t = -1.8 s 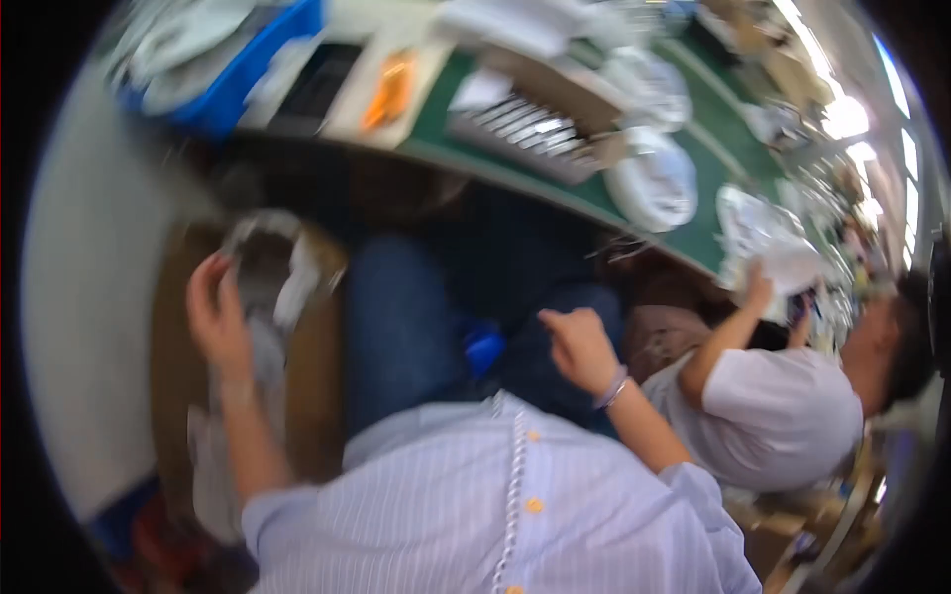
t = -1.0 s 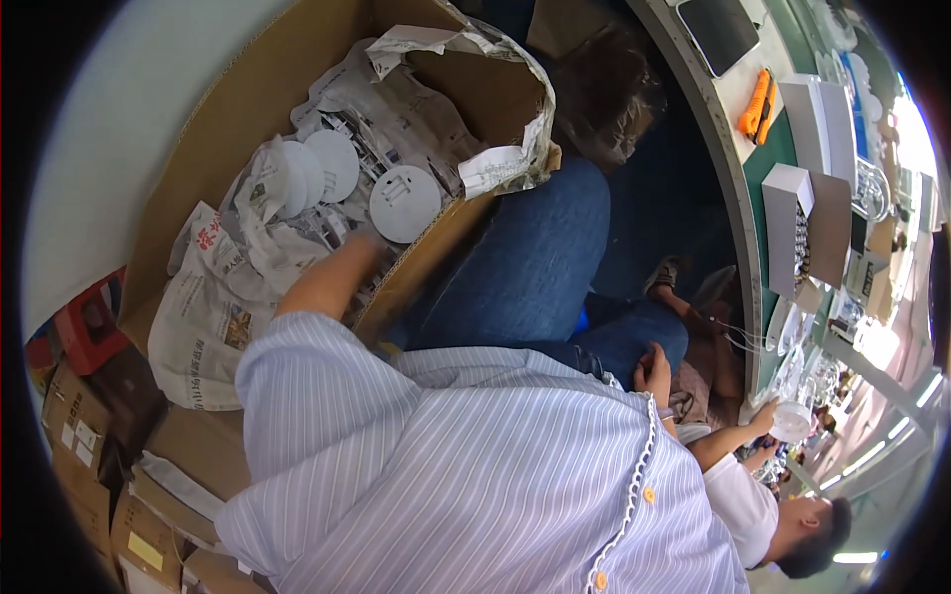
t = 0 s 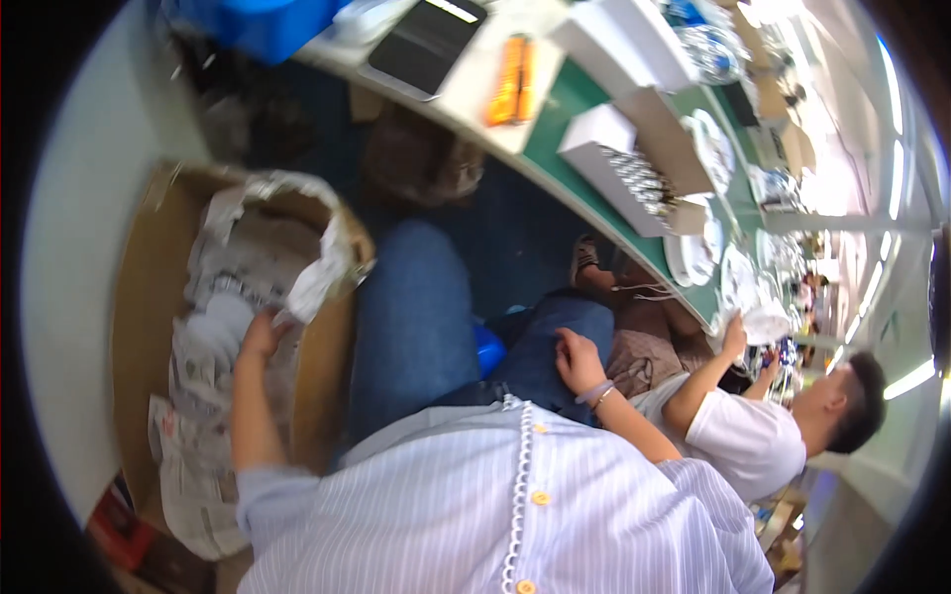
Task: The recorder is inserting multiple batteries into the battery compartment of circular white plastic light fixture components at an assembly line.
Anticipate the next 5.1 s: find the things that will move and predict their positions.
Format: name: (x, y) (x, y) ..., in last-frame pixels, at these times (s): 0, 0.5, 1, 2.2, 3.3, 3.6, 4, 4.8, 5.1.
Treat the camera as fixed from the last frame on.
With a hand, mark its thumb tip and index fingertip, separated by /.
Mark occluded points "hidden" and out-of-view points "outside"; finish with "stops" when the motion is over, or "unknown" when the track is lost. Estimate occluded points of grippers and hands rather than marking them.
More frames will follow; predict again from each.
round white plastic light base: (278, 318) (219, 243) (486, 312) (499, 292) (514, 307) (557, 303) (568, 317) (585, 344) (587, 343)
gold and blue battery: hidden hidden hidden hidden (612, 341) (621, 349) (625, 355) (598, 363) (594, 359)
left hand: (283, 326)/(272, 314) (191, 282)/(201, 264) (491, 310)/(480, 296) (508, 275)/(501, 274) (524, 297)/(511, 289) (559, 302)/(544, 289) (573, 317)/(556, 308) (587, 349)/(570, 326) (594, 351)/(577, 324)
right hand: (561, 352)/(556, 333) (692, 202)/(691, 189) (638, 184)/(632, 179) (666, 194)/(687, 194) (619, 329)/(607, 330) (628, 332)/(622, 342) (637, 353)/(625, 349) (606, 372)/(619, 355) (613, 365)/(633, 329)

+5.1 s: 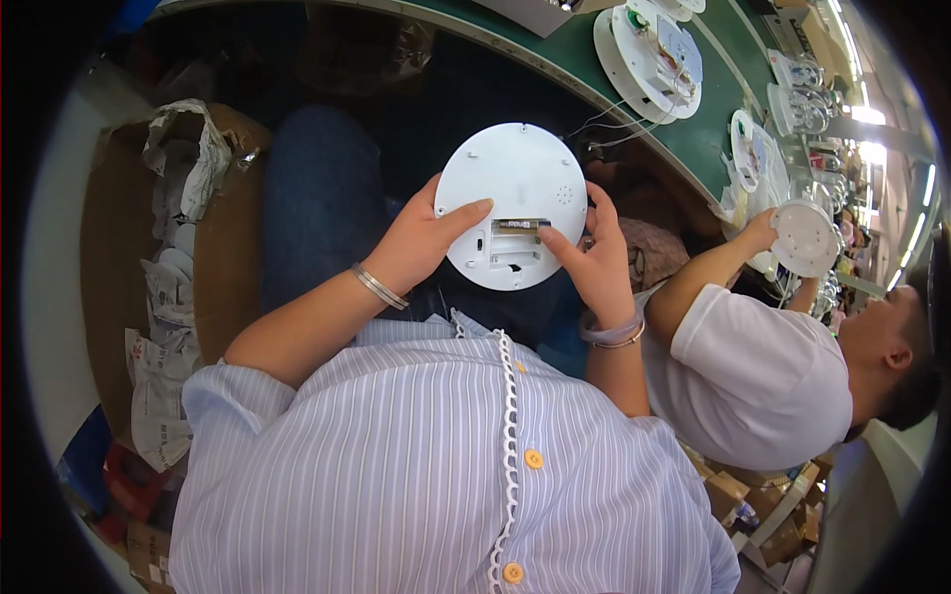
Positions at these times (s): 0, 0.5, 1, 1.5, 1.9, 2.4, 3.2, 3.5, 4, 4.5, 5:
round white plastic light base: (510, 206) (502, 209) (496, 202) (494, 199) (495, 201) (493, 205) (497, 176) (482, 142) (444, 125) (444, 111) (460, 126)
gold and blue battery: (519, 226) (500, 231) (503, 220) (503, 218) (504, 219) (499, 225) (495, 195) (482, 160) (448, 144) (454, 126) (469, 146)
gold and blue battery: hidden hidden (594, 215) (538, 225) (520, 235) (495, 243) (494, 214) (484, 180) (452, 160) (457, 146) (470, 165)
gold and blue battery: hidden hidden hidden hidden hidden hidden hidden hidden hidden (506, 120) (476, 188)
left hand: (492, 203)/(481, 176) (483, 213)/(483, 187) (472, 196)/(474, 191) (470, 192)/(473, 188) (470, 193)/(476, 192) (468, 189)/(468, 176) (480, 209)/(459, 149) (466, 178)/(448, 128) (423, 147)/(416, 118) (407, 127)/(410, 106) (424, 145)/(422, 118)
right hand: (545, 233)/(578, 184) (519, 238)/(544, 203) (579, 212)/(595, 178) (544, 239)/(547, 212) (529, 252)/(521, 228) (562, 215)/(580, 183) (552, 199)/(544, 187) (549, 152)/(549, 135) outside (540, 123)/(540, 104) (497, 195)/(491, 169)

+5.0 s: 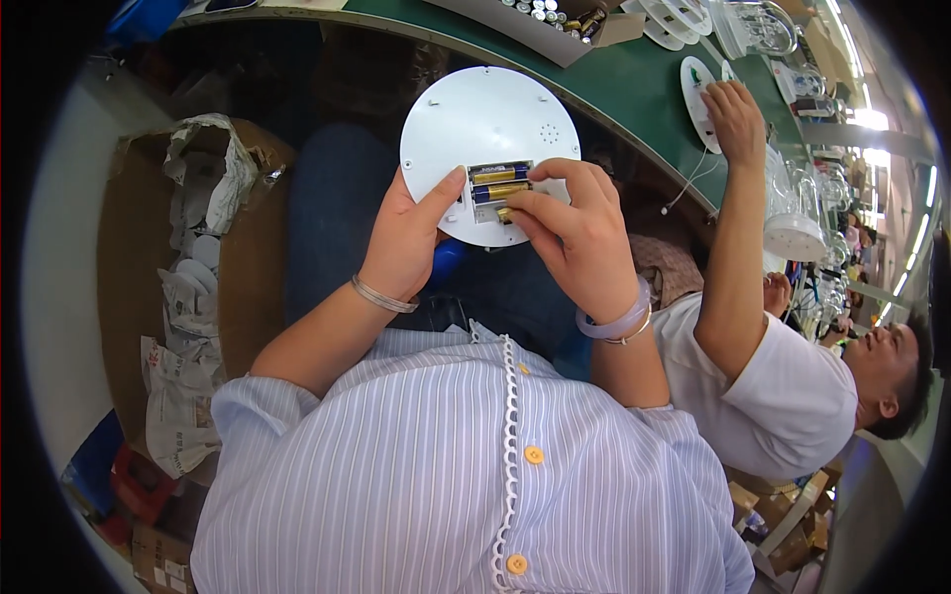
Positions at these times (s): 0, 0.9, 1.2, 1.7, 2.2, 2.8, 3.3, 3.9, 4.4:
round white plastic light base: (490, 154) (516, 163) (519, 163) (422, 106) (103, 367) (231, 508) (440, 221) (623, 135) (644, 99)
gold and blue battery: (499, 174) (522, 183) (525, 188) (365, 145) hidden hidden hidden hidden hidden
gold and blue battery: (499, 192) (524, 202) (525, 204) (370, 185) hidden hidden hidden hidden hidden
gold and blue battery: (507, 214) (521, 222) (516, 222) (371, 226) hidden hidden hidden hidden hidden
left hand: (458, 172)/(454, 145) (480, 185)/(477, 158) (486, 192)/(490, 172) (303, 145)/(372, 101) (120, 272)/(141, 215) (160, 491)/(116, 465) (421, 208)/(490, 207) (471, 198)/(515, 226) (462, 207)/(500, 228)
right hand: (525, 221)/(521, 197) (557, 213)/(564, 175) (544, 217)/(566, 170) (493, 302)/(481, 298) (524, 329)/(496, 316) (518, 349)/(488, 324) (599, 257)/(571, 180) (662, 185)/(648, 169) (629, 173)/(608, 169)

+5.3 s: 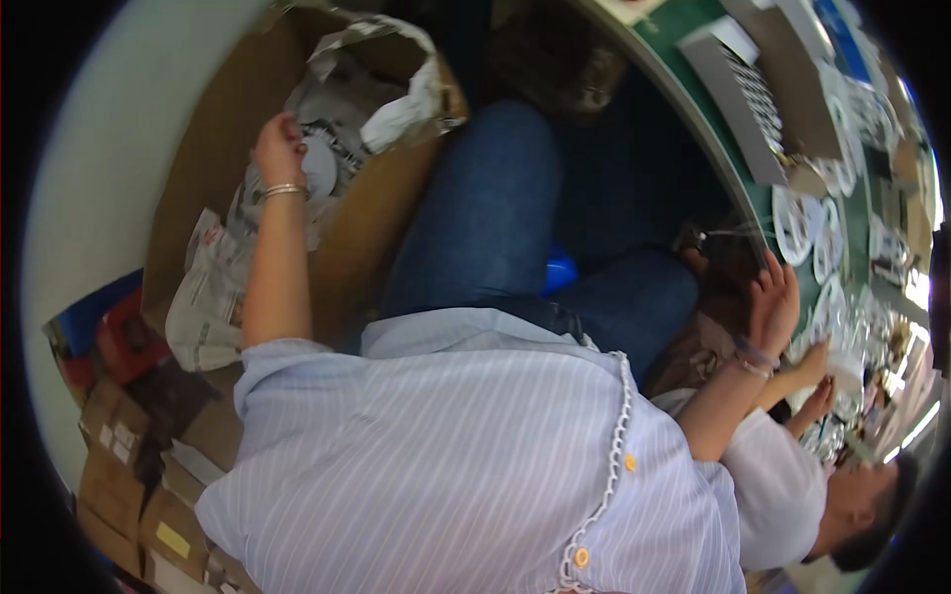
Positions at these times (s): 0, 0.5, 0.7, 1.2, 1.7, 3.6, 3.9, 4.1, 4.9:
round white plastic light base: hidden hidden hidden hidden (286, 186) outside hidden outside (613, 253)
round white plastic light base: hidden hidden hidden hidden hidden (746, 14) (793, 22) stops
left hand: (284, 116)/(295, 113) (372, 208)/(373, 196) (361, 263)/(360, 250) (349, 260)/(347, 253) (282, 205)/(280, 187) unknown
right hand: (791, 271)/(777, 256) (802, 318)/(810, 307) (806, 315)/(810, 306) (792, 288)/(805, 293) (801, 279)/(820, 282) (745, 284)/(774, 275) (771, 178)/(776, 166) (767, 144)/(764, 133) (761, 128)/(759, 109)

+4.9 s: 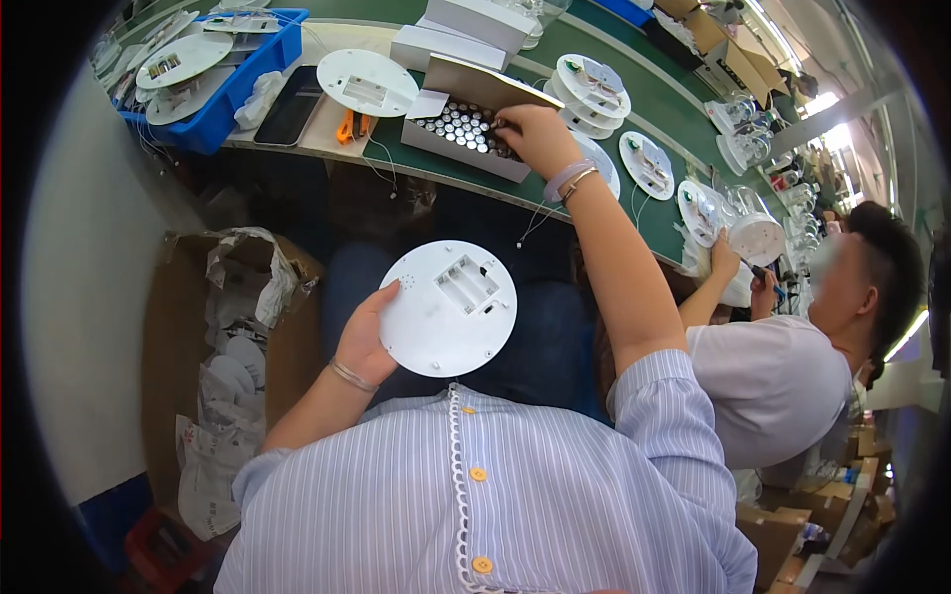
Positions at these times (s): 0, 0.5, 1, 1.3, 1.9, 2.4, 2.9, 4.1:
round white plastic light base: (447, 307) (461, 255) (489, 288) (489, 295) (485, 294) (482, 293) (488, 287) (506, 307)
gold and blue battery: hidden (549, 169) (526, 267) (523, 264) (519, 283) (510, 273) (516, 269) (521, 283)
gold and blue battery: hidden (550, 185) (536, 299) (529, 311) (538, 328) (597, 291) hidden (600, 286)
left hand: (398, 285)/(422, 280) (414, 236)/(426, 222) (453, 263)/(455, 246) (456, 271)/(458, 256) unknown
right hand: (508, 137)/(501, 124) (572, 177)/(554, 173) (530, 275)/(529, 260) (524, 284)/(524, 265) (525, 295)/(533, 284) (600, 265)/(586, 244) (538, 286)/(534, 270) (588, 290)/(596, 256)

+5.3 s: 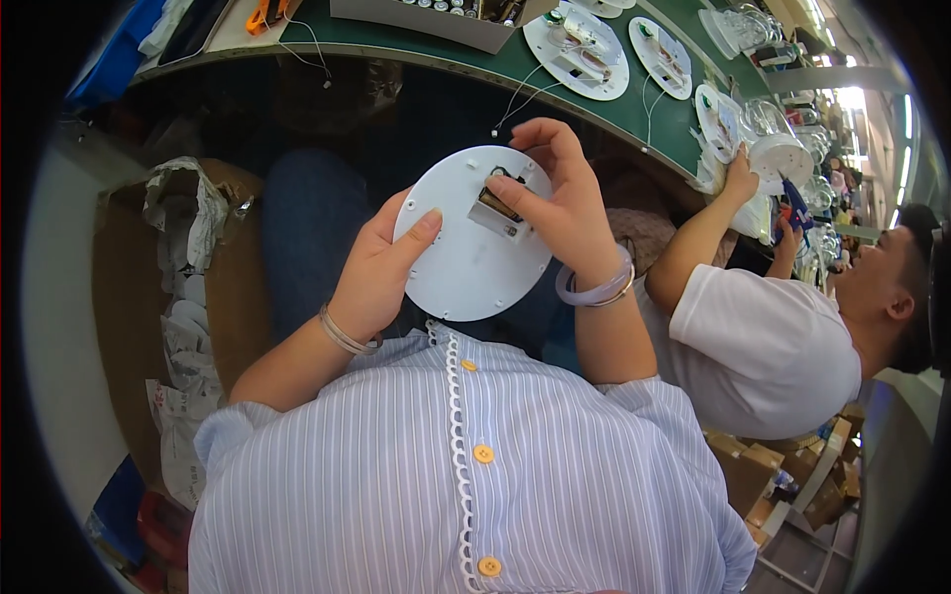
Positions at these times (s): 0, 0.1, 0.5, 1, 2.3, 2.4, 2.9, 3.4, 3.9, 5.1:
round white plastic light base: (474, 233) (476, 236) (474, 235) (430, 194) (407, 178) (402, 179) (391, 170) (413, 161) (453, 189) (465, 205)
gold and blue battery: (499, 205) (503, 211) (506, 216) (448, 162) (420, 145) (415, 143) (401, 134) (429, 121) (468, 150) (469, 172)
gold and blue battery: (505, 181) (508, 189) (514, 197) (458, 146) (426, 127) (422, 126) (405, 116) (433, 100) (480, 131) (474, 152)
gold and blue battery: hidden hidden hidden hidden hidden hidden hidden (447, 144) (495, 161) (470, 193)
left hand: (434, 216)/(444, 192) (437, 217)/(445, 192) (432, 227)/(448, 193) (371, 178)/(381, 150) (342, 167)/(354, 143) (338, 167)/(351, 142) (328, 160)/(343, 138) (355, 154)/(369, 128) (408, 174)/(417, 149) (440, 191)/(419, 151)
right hand: (500, 188)/(507, 157) (504, 187)/(510, 153) (511, 209)/(526, 174) (507, 38)/(507, 29) (496, 15)/(501, 9) (486, 13)/(491, 10) outside (478, 163)/(464, 134) (511, 187)/(501, 150) (544, 218)/(524, 200)

